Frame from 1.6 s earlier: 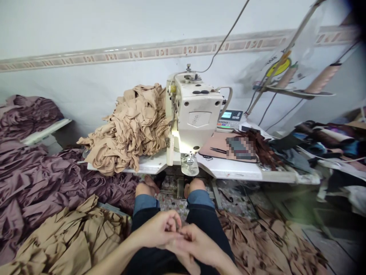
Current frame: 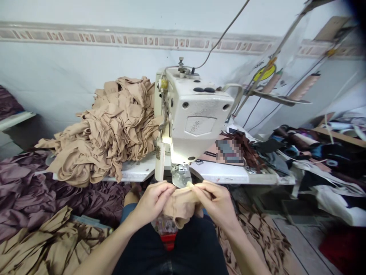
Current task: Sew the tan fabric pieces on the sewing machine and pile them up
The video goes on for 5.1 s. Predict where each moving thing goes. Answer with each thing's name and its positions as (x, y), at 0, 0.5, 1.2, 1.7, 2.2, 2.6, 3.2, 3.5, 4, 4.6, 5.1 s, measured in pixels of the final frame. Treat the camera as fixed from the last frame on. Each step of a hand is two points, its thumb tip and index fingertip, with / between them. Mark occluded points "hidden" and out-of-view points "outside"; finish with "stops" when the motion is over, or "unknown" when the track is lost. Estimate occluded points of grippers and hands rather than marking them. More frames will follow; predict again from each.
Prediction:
tan fabric piece: (182, 206) (181, 200) (180, 193) (167, 190) (182, 229) (184, 249) (180, 220) (183, 208) (186, 193) (183, 197) (190, 204)
left hand: (172, 189)/(175, 199) (176, 173)/(169, 174) (171, 170)/(167, 171) (153, 180)/(151, 188) (168, 213)/(168, 213) (183, 235)/(177, 238) (170, 200)/(175, 207) (175, 186)/(175, 192) (174, 170)/(170, 172) (161, 168)/(160, 167) (130, 136)/(132, 132)
right hand: (192, 186)/(192, 196) (195, 175)/(197, 186) (197, 176)/(195, 183) (167, 209)/(167, 201) (172, 236)/(191, 245) (188, 240)/(194, 247) (192, 204)/(189, 210) (192, 185)/(194, 193) (196, 171)/(196, 178) (202, 194)/(209, 210) (207, 203)/(207, 215)

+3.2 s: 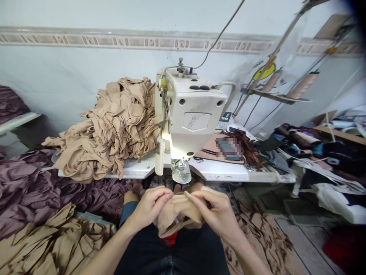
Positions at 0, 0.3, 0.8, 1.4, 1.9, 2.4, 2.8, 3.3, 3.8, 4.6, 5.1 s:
tan fabric piece: (178, 212) (182, 202) (185, 188) (183, 193) (189, 199) (228, 227) hidden hidden hidden hidden hidden
tan fabric piece: hidden hidden hidden hidden hidden (140, 126) (158, 211) (156, 201) (171, 236) (179, 221) (181, 203)
left hand: (170, 194)/(174, 201) (174, 180)/(174, 187) (174, 166)/(170, 167) (161, 164)/(160, 164) (131, 133)/(133, 130) (142, 130)/(143, 132) (156, 185)/(152, 181) (151, 194)/(151, 185) (166, 227)/(160, 236) (174, 211)/(177, 204) (170, 186)/(172, 194)
right hand: (190, 197)/(188, 203) (191, 179)/(192, 188) (194, 167)/(195, 174) (201, 189)/(207, 205) (205, 197)/(206, 210) (235, 205)/(235, 202) (153, 243)/(160, 214) (158, 218)/(160, 206) (166, 232)/(171, 235) (184, 208)/(189, 217) (189, 185)/(189, 192)

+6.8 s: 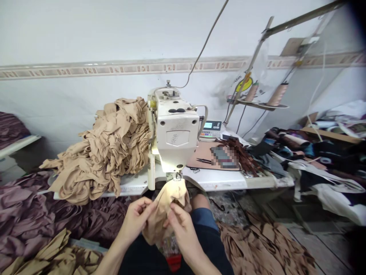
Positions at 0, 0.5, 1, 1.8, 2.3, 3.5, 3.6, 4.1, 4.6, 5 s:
tan fabric piece: (166, 210) (179, 243) (180, 274) (174, 228) (181, 206) (188, 210) (185, 212) (235, 242) hidden hidden
tan fabric piece: hidden hidden hidden hidden hidden hidden hidden (133, 154) (166, 271) (166, 246)
left hand: (156, 203)/(153, 213) (188, 270)/(184, 264) (181, 269)/(176, 265) (166, 209)/(171, 213) (169, 186)/(164, 193) (131, 163)/(131, 159) (131, 157)/(128, 153) (145, 164)/(142, 168) (166, 263)/(162, 269) (161, 244)/(164, 247)
right hand: (168, 210)/(162, 210) outside (179, 265)/outside (186, 212)/(185, 219) (188, 187)/(190, 195) (205, 209)/(208, 223) (200, 214)/(205, 231) (249, 215)/(251, 216) (160, 241)/(169, 267) (161, 238)/(171, 255)

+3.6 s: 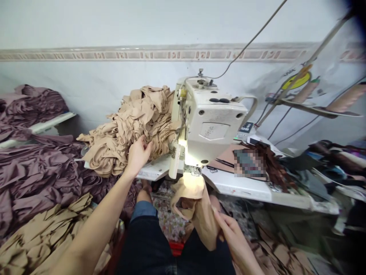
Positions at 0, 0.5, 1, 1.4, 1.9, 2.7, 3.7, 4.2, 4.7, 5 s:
tan fabric piece: (197, 206) (246, 249) hidden hidden hidden hidden hidden hidden hidden hidden
tan fabric piece: hidden (155, 140) (172, 251) (175, 230) (189, 241) (188, 223) (195, 198) (192, 196) (176, 192) (182, 202)
left hand: (152, 143)/(150, 138) (165, 152)/(162, 155) (172, 245)/(168, 248) (169, 227)/(172, 231) (182, 234)/(176, 236) (178, 206)/(183, 210) (188, 173)/(183, 173) (185, 170)/(181, 174) (168, 177)/(163, 183) (174, 198)/(171, 207)
right hand: (214, 212)/(215, 229) (270, 229)/(272, 230) (170, 225)/(175, 249) (172, 222)/(179, 239) (184, 252)/(201, 244) (195, 211)/(193, 218) (206, 176)/(210, 187) (209, 177)/(209, 189) (180, 205)/(176, 203) (181, 205)/(180, 211)

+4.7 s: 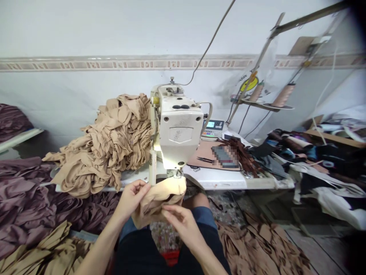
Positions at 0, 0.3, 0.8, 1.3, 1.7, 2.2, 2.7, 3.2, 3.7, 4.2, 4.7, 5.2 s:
tan fabric piece: (161, 200) (168, 209) (174, 271) (182, 270) (181, 243) (172, 230) (174, 218) (179, 209) (179, 198) (175, 200) (190, 215) hidden
left hand: (151, 186)/(148, 193) (160, 207)/(158, 217) (183, 245)/(177, 254) (182, 267)/(178, 262) (175, 241)/(172, 244) (165, 216)/(170, 213) (166, 203)/(170, 207) (169, 191)/(167, 198) (172, 175)/(165, 176) (163, 177)/(163, 177) (117, 164)/(119, 164) (109, 150)/(111, 153)
right hand: (165, 213)/(163, 212) (166, 212)/(167, 219) (176, 271)/outside (179, 250)/(187, 263) (185, 228)/(193, 239) (181, 212)/(187, 223) (189, 203)/(187, 210) (191, 189)/(192, 196) (192, 176)/(192, 185) (192, 191)/(196, 207) (207, 207)/(207, 225) unknown

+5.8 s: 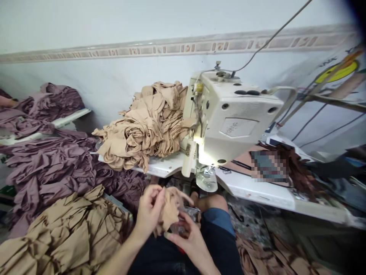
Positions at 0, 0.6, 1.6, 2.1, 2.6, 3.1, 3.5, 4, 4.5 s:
tan fabric piece: (170, 208) (185, 210) (199, 223) (204, 207) (210, 198) (207, 194) (186, 190) (196, 221) (200, 246)
left hand: (168, 196)/(169, 196) (180, 202)/(186, 196) (189, 204)/(195, 206) (196, 183)/(194, 194) (201, 170)/(196, 170) (196, 168)/(190, 168) (177, 174)/(172, 176) (186, 205)/(182, 208) (197, 227)/(188, 232)
right hand: (168, 235)/(172, 215) (179, 219)/(180, 215) (212, 208)/(213, 221) (220, 186)/(221, 197) (225, 177)/(225, 186) (226, 181)/(224, 189) (201, 205)/(198, 204) (196, 220)/(205, 237) (206, 227)/(209, 240)

